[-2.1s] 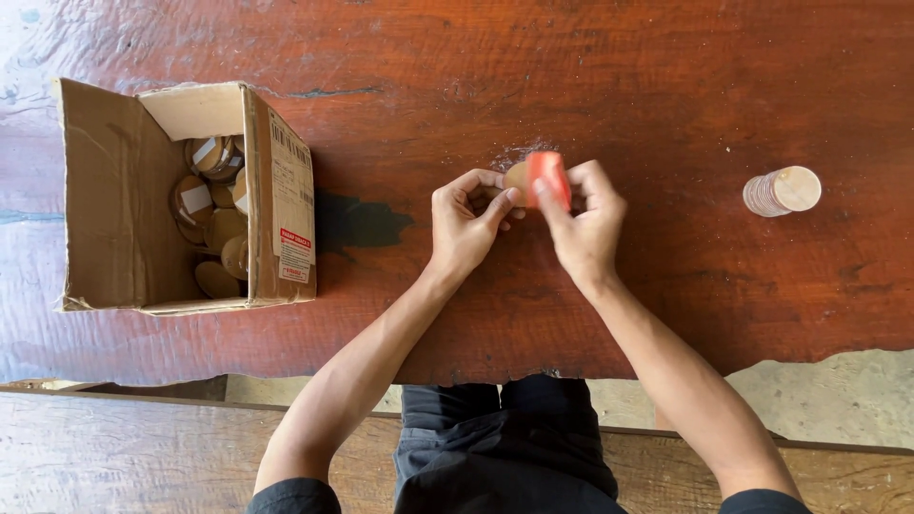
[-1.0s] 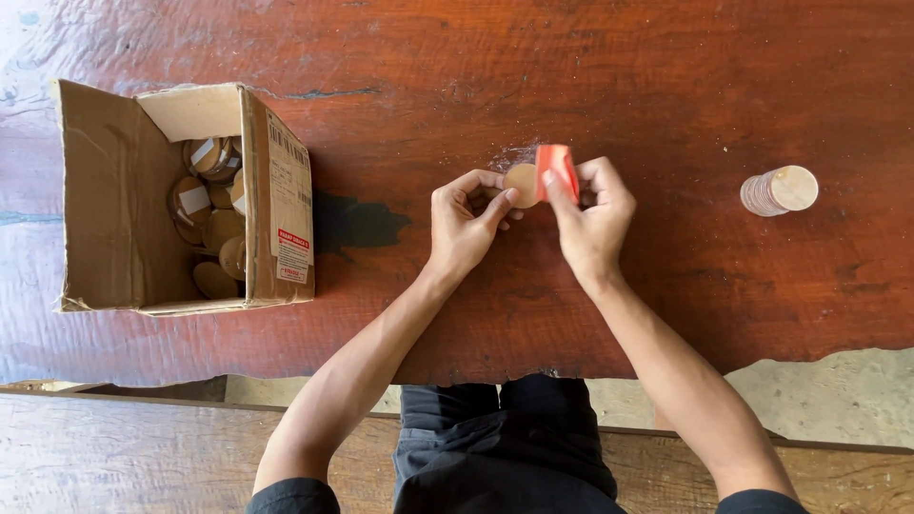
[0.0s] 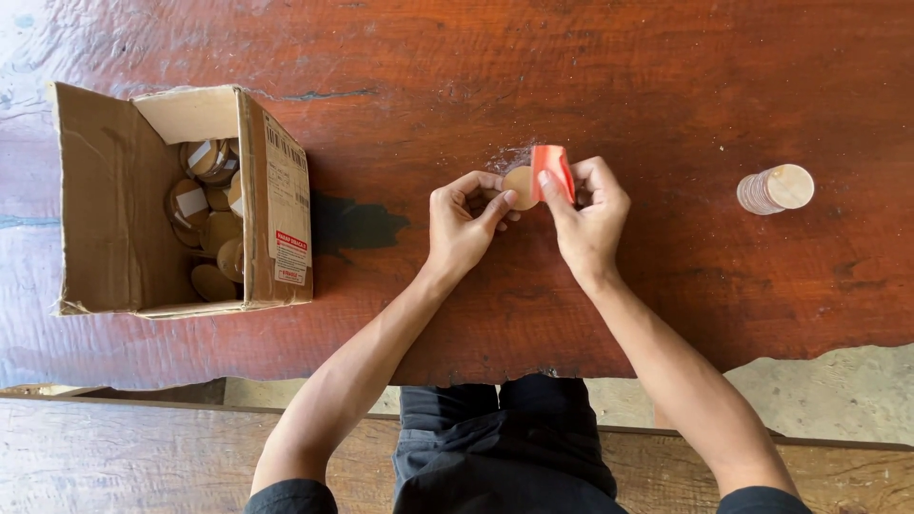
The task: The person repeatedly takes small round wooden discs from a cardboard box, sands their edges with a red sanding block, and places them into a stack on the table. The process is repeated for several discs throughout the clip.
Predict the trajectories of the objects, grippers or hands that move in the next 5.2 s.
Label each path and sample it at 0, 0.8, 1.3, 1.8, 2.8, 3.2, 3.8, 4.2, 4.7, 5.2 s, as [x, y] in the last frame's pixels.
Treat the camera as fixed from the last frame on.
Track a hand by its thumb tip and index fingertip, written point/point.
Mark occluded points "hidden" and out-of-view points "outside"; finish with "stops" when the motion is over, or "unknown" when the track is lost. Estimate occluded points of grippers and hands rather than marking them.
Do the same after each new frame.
folded red sandpaper: [551, 171] [553, 172] [535, 179] [528, 185] [550, 169] [540, 176] [557, 168] [556, 166] [558, 167] [532, 180]

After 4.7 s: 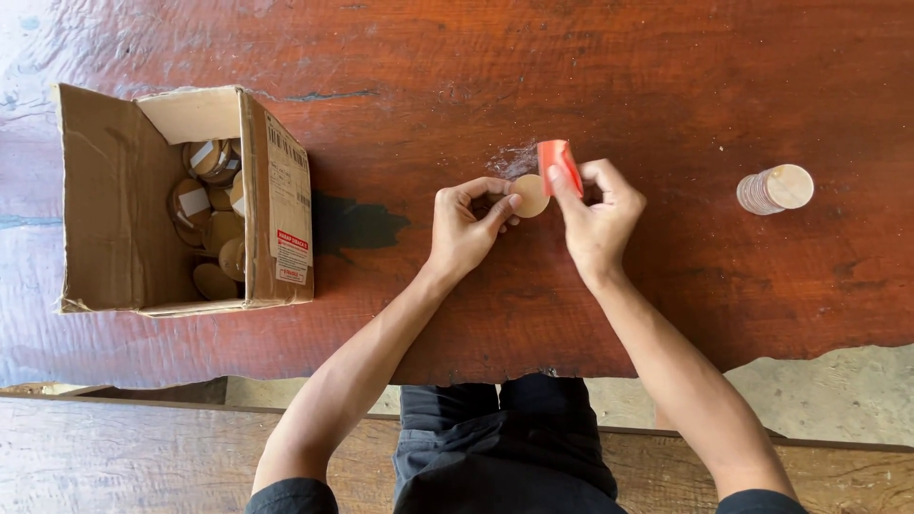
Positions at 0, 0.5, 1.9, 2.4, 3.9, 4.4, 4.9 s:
folded red sandpaper: [558, 167] [532, 179] [531, 178] [543, 171] [522, 188] [527, 184] [562, 159]
right hand: [552, 166]/[560, 179] [528, 176]/[540, 183] [527, 176]/[534, 179] [535, 172]/[543, 170] [520, 182]/[529, 180] [524, 178]/[534, 179] [564, 158]/[574, 163]

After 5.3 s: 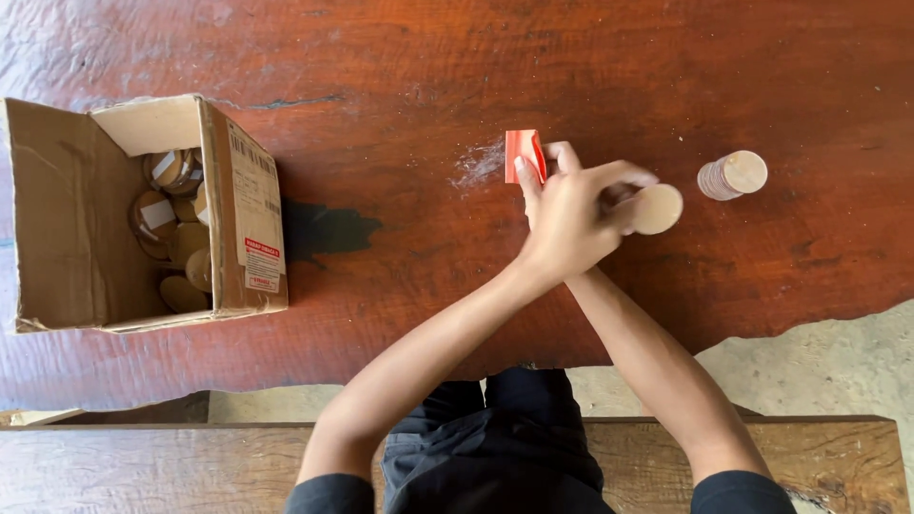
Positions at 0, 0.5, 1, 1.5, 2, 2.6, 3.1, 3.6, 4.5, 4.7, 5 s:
folded red sandpaper: [524, 156] [522, 160] [519, 160] [514, 164] [512, 163] [516, 162] [528, 156] [531, 167] [502, 188] [511, 182] [495, 191]
round wooden disc: [656, 208] [749, 166] [744, 176] stops
round wooden disc: hidden hidden hidden hidden hidden [149, 205] [460, 183] [483, 167] stops
left hand: [633, 200]/[648, 179] [739, 158]/[748, 143] [702, 156]/[695, 150] [272, 163]/[305, 140] [182, 273]/[187, 282] [136, 217]/[130, 192] [441, 192]/[438, 171] [477, 175]/[469, 175] stops
right hand: [535, 166]/[542, 163] [521, 165]/[529, 165] [520, 166]/[527, 166] [513, 169]/[521, 176] [514, 167]/[520, 175] [516, 164]/[526, 174] [520, 162]/[531, 158] [525, 167]/[528, 169] [501, 187]/[504, 203] [506, 182]/[507, 196] [493, 188]/[496, 201]

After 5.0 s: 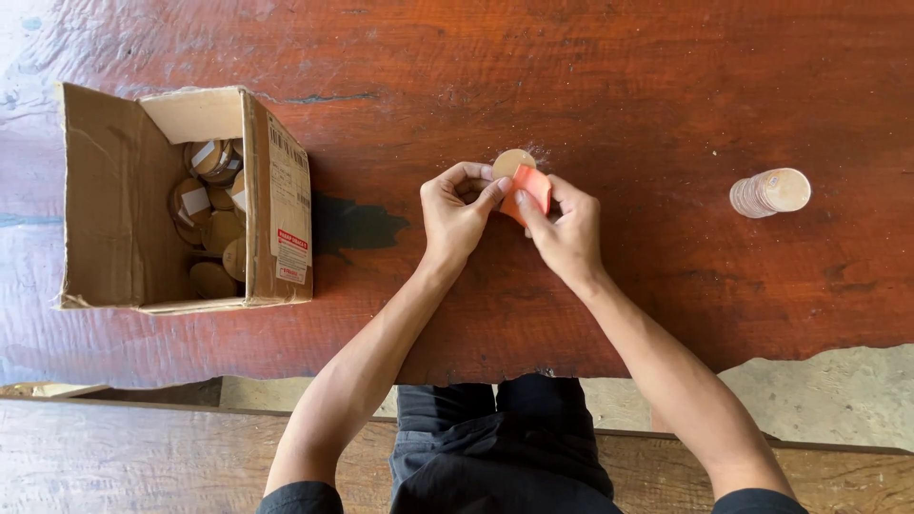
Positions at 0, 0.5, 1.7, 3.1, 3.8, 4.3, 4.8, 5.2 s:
folded red sandpaper: [526, 193] [530, 187] [526, 192] [540, 182] [541, 181] [532, 185] stops
right hand: [524, 190]/[526, 203] [530, 187]/[536, 200] [530, 188]/[543, 204] [537, 182]/[546, 196] [540, 178]/[553, 196] [528, 182]/[543, 198] stops

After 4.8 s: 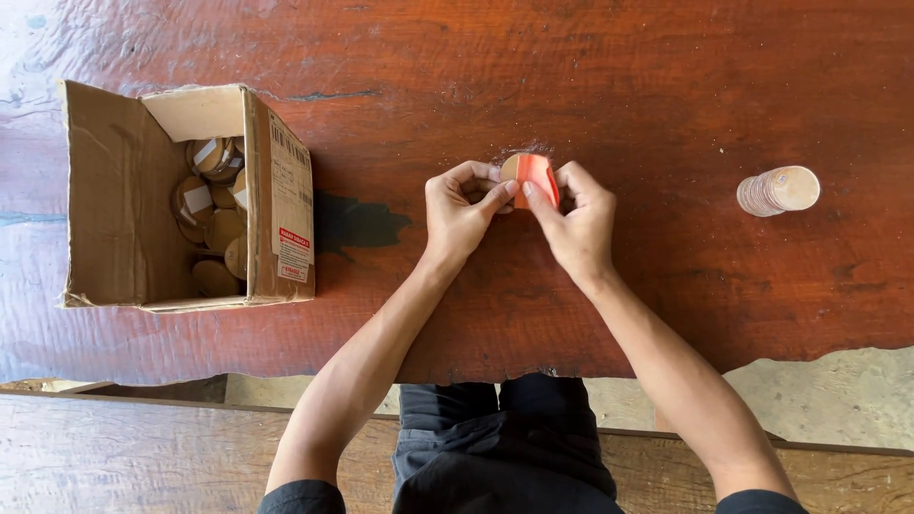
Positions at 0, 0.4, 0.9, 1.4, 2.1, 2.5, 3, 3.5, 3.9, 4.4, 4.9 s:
folded red sandpaper: [537, 181] [536, 182] [546, 174] [557, 169] [545, 177] [551, 171] [537, 181] [538, 179] [537, 181] [547, 170] [563, 162]
right hand: [531, 177]/[547, 193] [531, 177]/[547, 190] [536, 173]/[553, 187] [543, 170]/[562, 184] [539, 173]/[556, 190] [544, 171]/[561, 187] [535, 177]/[552, 191] [533, 178]/[550, 190] [533, 178]/[550, 188] [541, 174]/[556, 184] [553, 167]/[567, 177]

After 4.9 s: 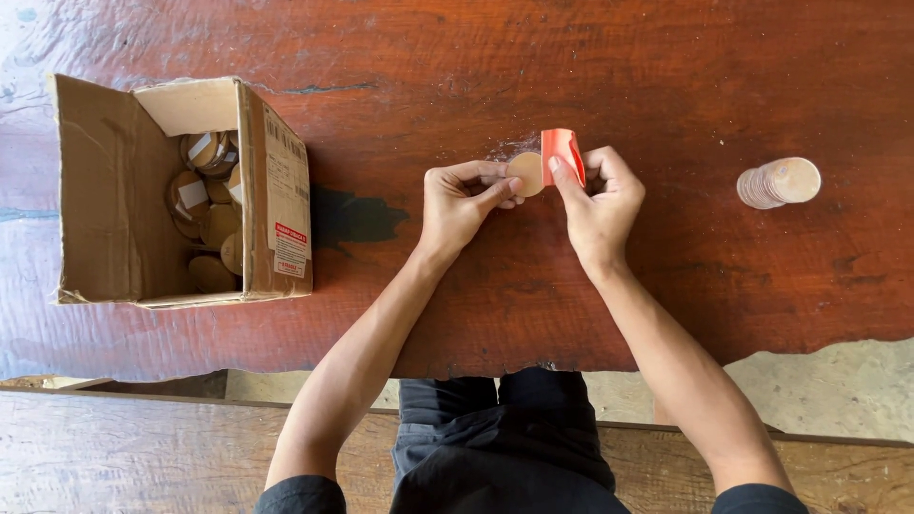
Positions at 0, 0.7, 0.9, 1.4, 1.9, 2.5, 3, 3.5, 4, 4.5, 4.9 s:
folded red sandpaper: [561, 156] [536, 172] [562, 156] [557, 158] [535, 173] [557, 160] [560, 157] [544, 165] [530, 176] [538, 169] [526, 177]
round wooden disc: [526, 174] [516, 178] [527, 177] [528, 181] [524, 191] [529, 185] [529, 185] [528, 189] [527, 198] stops
left hand: [520, 182]/[514, 172] [522, 183]/[517, 173] [521, 185]/[516, 173] [521, 185]/[519, 175] [521, 187]/[519, 175] [522, 189]/[519, 178] [521, 189]/[519, 179] [522, 190]/[520, 182] [522, 192]/[520, 184] [521, 197]/[520, 189] [523, 201]/[521, 194]
right hand: [551, 161]/[565, 171] [531, 173]/[546, 180] [554, 160]/[568, 172] [550, 160]/[561, 173] [535, 169]/[547, 178] [549, 162]/[559, 168] [553, 158]/[563, 164] [537, 168]/[548, 169] [527, 173]/[538, 173] [531, 172]/[542, 171] [527, 176]/[537, 177]

